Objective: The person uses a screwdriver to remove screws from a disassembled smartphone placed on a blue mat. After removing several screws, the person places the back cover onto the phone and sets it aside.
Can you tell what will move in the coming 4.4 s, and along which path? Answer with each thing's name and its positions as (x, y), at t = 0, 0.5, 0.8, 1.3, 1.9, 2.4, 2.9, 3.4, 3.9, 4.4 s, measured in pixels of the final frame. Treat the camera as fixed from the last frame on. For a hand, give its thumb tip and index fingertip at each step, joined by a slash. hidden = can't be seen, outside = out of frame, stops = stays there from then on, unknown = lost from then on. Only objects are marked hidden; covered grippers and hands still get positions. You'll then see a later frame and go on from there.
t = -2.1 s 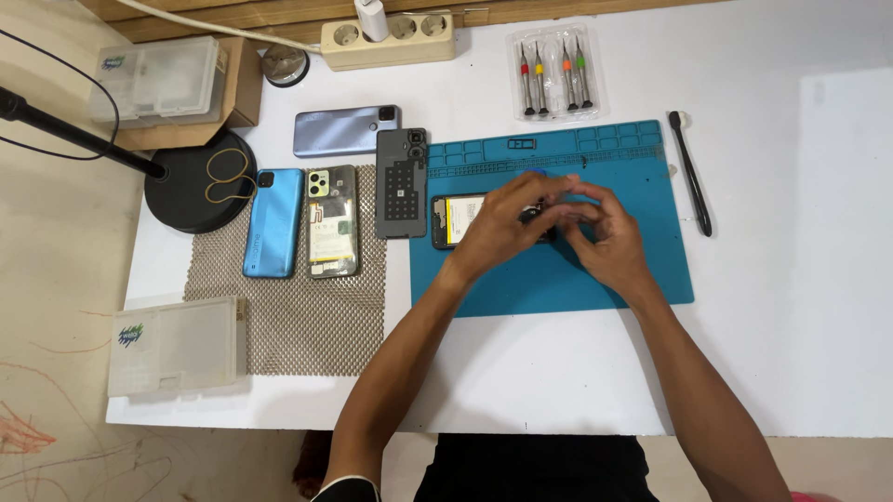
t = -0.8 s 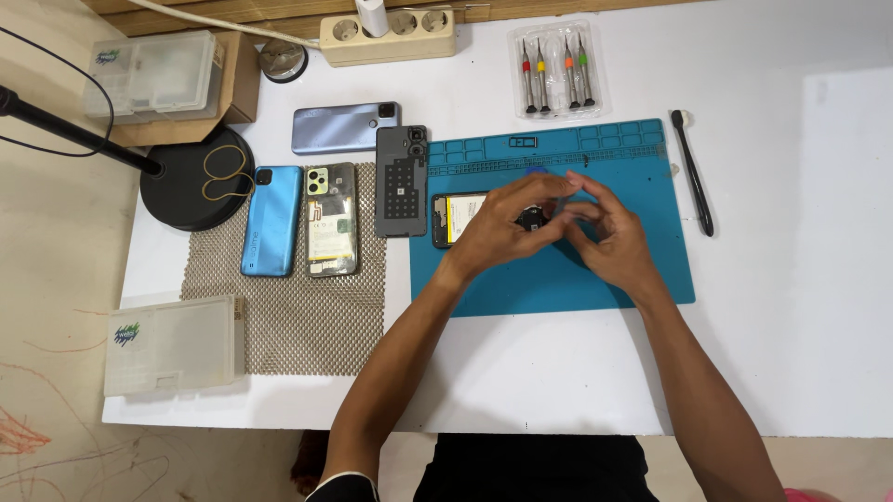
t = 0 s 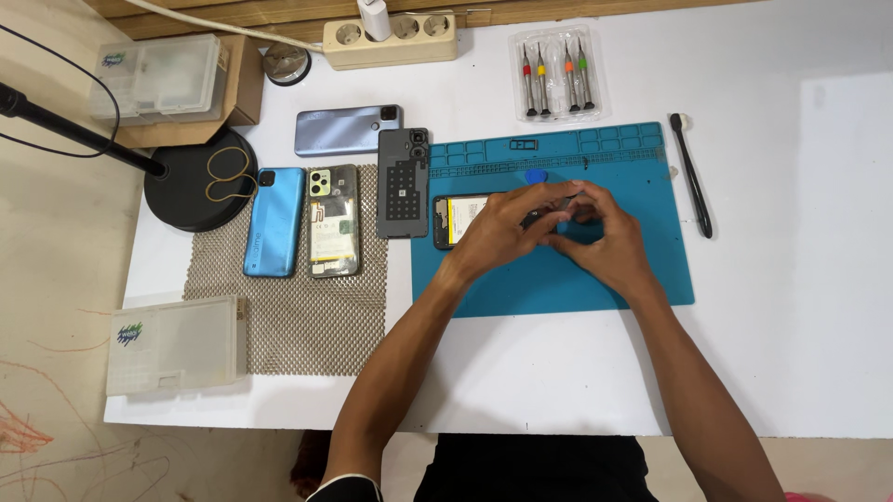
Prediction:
precision screwdriver with blue band: (568, 209) (509, 184) (450, 173) (461, 179) (464, 181) (465, 181) (464, 181) (491, 193) (517, 211) (513, 209)
tiny black phone part: (585, 163) (585, 163) (585, 163) hidden hidden hidden hidden hidden (565, 241) (563, 239)
left hand: (568, 223)/(578, 187) (519, 199)/(510, 164) (454, 179)/(424, 149) (467, 183)/(437, 152) (467, 183)/(436, 151) (467, 183)/(437, 152) (467, 184)/(436, 153) (491, 197)/(462, 162) (520, 217)/(491, 180) (514, 212)/(483, 177)
right hand: (546, 245)/(572, 181) (533, 257)/(557, 177) (539, 211)/(547, 181) (541, 164)/(535, 156) (534, 156)/(542, 159) (542, 162)/(540, 156) (547, 155)/(552, 154) (570, 226)/(572, 215) (567, 246)/(569, 224) (565, 246)/(568, 226)

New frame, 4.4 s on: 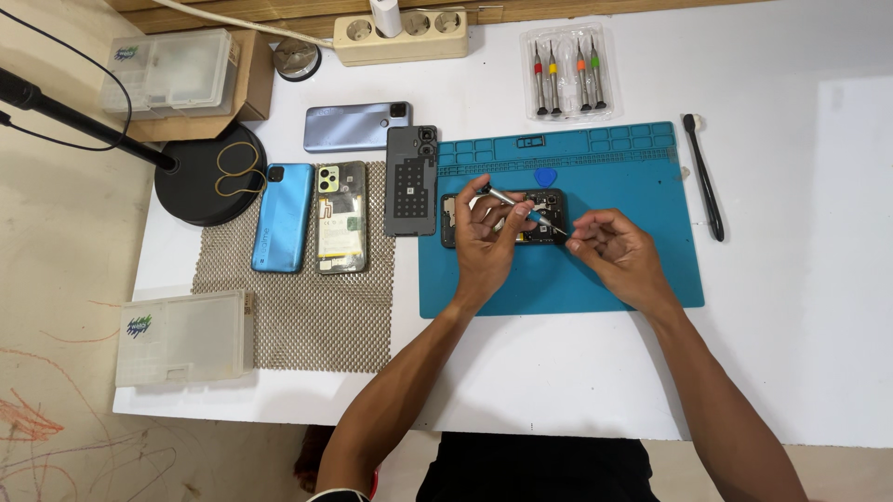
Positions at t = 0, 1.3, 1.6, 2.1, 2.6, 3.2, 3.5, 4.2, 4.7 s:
precision screwdriver with blue band: (520, 208) (513, 205) (514, 205) (518, 207) (523, 209) (530, 210) (544, 210) (564, 209) (582, 212)
tiny black phone part: (571, 238) (599, 229) stops
left hand: (521, 211)/(490, 175) (516, 209)/(486, 174) (515, 208)/(484, 173) (519, 209)/(488, 173) (525, 212)/(493, 176) (535, 219)/(506, 182) (551, 227)/(534, 183) (561, 229)/(567, 188) (569, 229)/(595, 196)
right hand: (572, 246)/(576, 226) (614, 223)/(614, 199) (620, 222)/(627, 196) (575, 239)/(580, 215) (576, 235)/(577, 218) (575, 233)/(581, 218) (568, 240)/(580, 225) (580, 241)/(577, 225) (579, 233)/(585, 195)

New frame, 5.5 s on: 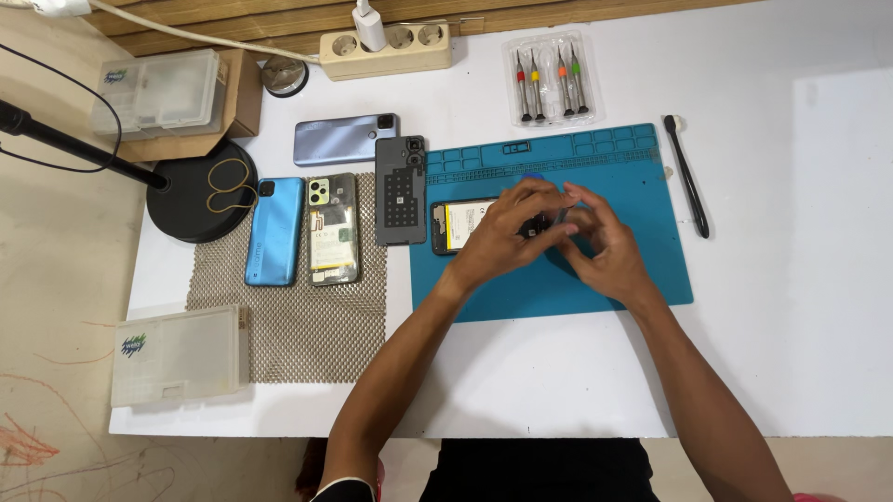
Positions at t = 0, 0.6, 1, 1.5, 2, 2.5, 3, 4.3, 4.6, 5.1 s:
precision screwdriver with blue band: (567, 212) (569, 216) (569, 217) (562, 217) (461, 184) (440, 183) (440, 182) (444, 183) (445, 182) (478, 198)
left hand: (568, 236)/(573, 203) (564, 231)/(580, 199) (571, 231)/(582, 200) (561, 233)/(569, 200) (467, 189)/(443, 160) (438, 182)/(408, 157) (444, 182)/(414, 158) (447, 183)/(415, 157) (446, 184)/(416, 159) (478, 199)/(450, 169)
right hand: (556, 242)/(565, 185) (551, 246)/(565, 190) (550, 244)/(564, 189) (536, 266)/(563, 188) (527, 253)/(552, 188) (523, 166)/(524, 162) (505, 168)/(509, 163) (513, 167)/(522, 164) (527, 176)/(537, 171) (540, 236)/(549, 212)

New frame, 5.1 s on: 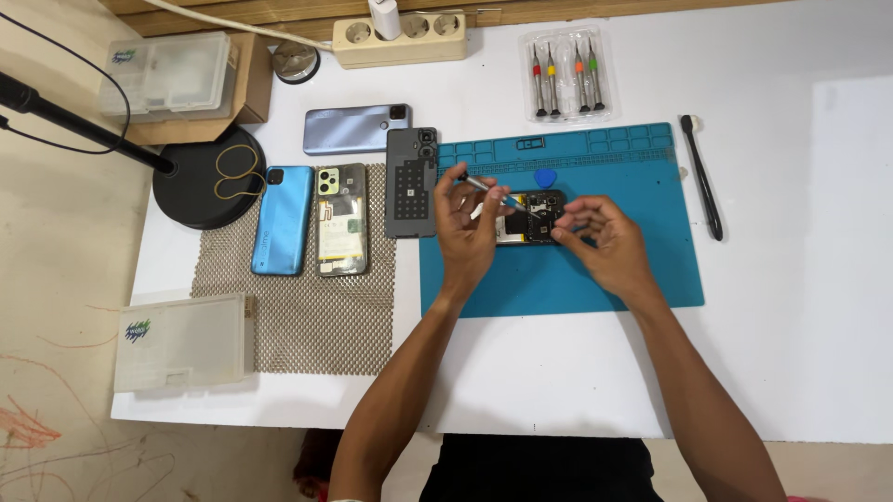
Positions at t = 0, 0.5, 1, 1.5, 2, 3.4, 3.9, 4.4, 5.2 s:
precision screwdriver with blue band: (495, 194) (513, 201) (536, 189) (559, 171) (564, 177) (567, 186) (573, 184) (569, 183) (558, 174)
left hand: (496, 196)/(468, 163) (517, 205)/(489, 170) (549, 207)/(521, 154) (561, 194)/(562, 139) (562, 200)/(574, 146) (575, 207)/(581, 165) (572, 201)/(580, 166) (575, 204)/(580, 168) (564, 197)/(564, 153)
right hand: (555, 235)/(566, 210) (555, 234)/(566, 212) (563, 222)/(577, 201) (581, 225)/(584, 196) (578, 226)/(581, 196) (562, 206)/(577, 171) (556, 205)/(580, 161) (559, 205)/(581, 157) (557, 201)/(570, 169)

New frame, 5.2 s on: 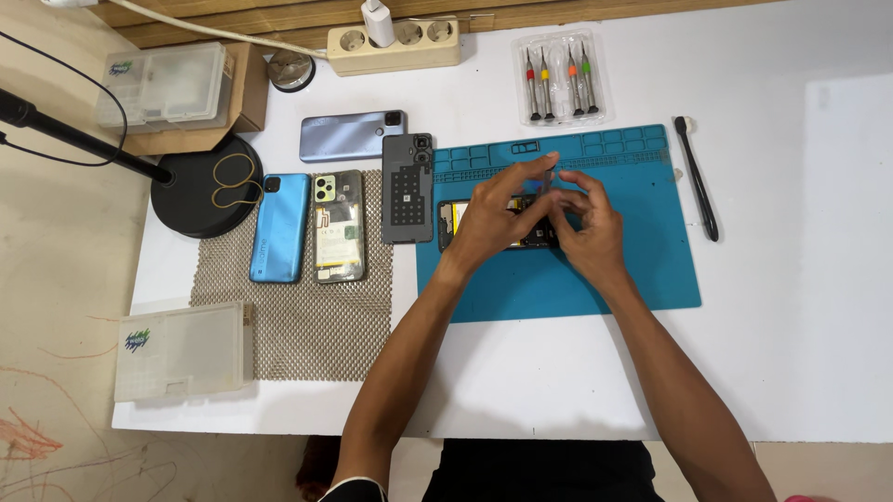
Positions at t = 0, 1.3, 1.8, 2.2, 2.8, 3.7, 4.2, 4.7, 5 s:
precision screwdriver with blue band: (548, 179) (451, 180) (445, 179) (399, 170) (413, 171) (484, 191) (496, 196) (514, 201) (518, 204)
left hand: (555, 201)/(553, 157) (458, 180)/(424, 146) (451, 180)/(415, 147) (404, 172)/(359, 144) (420, 171)/(376, 141) (490, 196)/(455, 159) (509, 207)/(465, 162) (528, 216)/(489, 171) (534, 219)/(497, 173)
right hand: (549, 205)/(561, 173) (517, 162)/(519, 157) (512, 150)/(512, 146) (506, 153)/(515, 151) (529, 164)/(534, 155) (563, 210)/(568, 197) (565, 210)/(569, 196) (551, 234)/(553, 210) (551, 237)/(553, 209)

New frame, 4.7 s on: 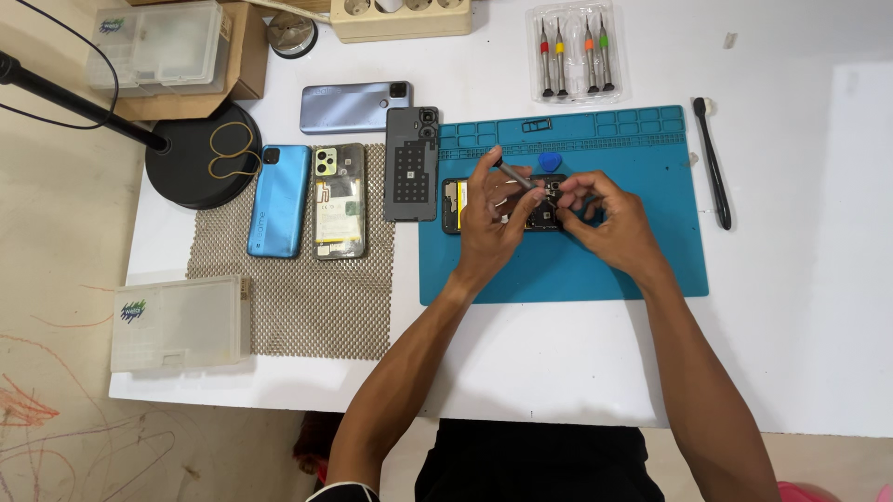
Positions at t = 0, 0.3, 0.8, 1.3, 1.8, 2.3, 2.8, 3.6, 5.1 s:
precision screwdriver with blue band: (522, 180) (526, 183) (550, 189) (528, 180) (530, 182) (550, 186) (563, 189) (582, 195) (552, 155)
left hand: (536, 196)/(497, 148) (541, 200)/(505, 150) (556, 212)/(538, 160) (539, 194)/(495, 147) (542, 199)/(500, 149) (561, 204)/(532, 149) (569, 215)/(564, 163) (569, 223)/(592, 172) (563, 185)/(550, 118)
right hand: (559, 216)/(562, 191) (559, 219)/(562, 190) (565, 218)/(571, 184) (569, 212)/(577, 179) (567, 210)/(575, 181) (571, 218)/(575, 193) (590, 227)/(580, 196) (583, 229)/(581, 192) (586, 213)/(588, 184)

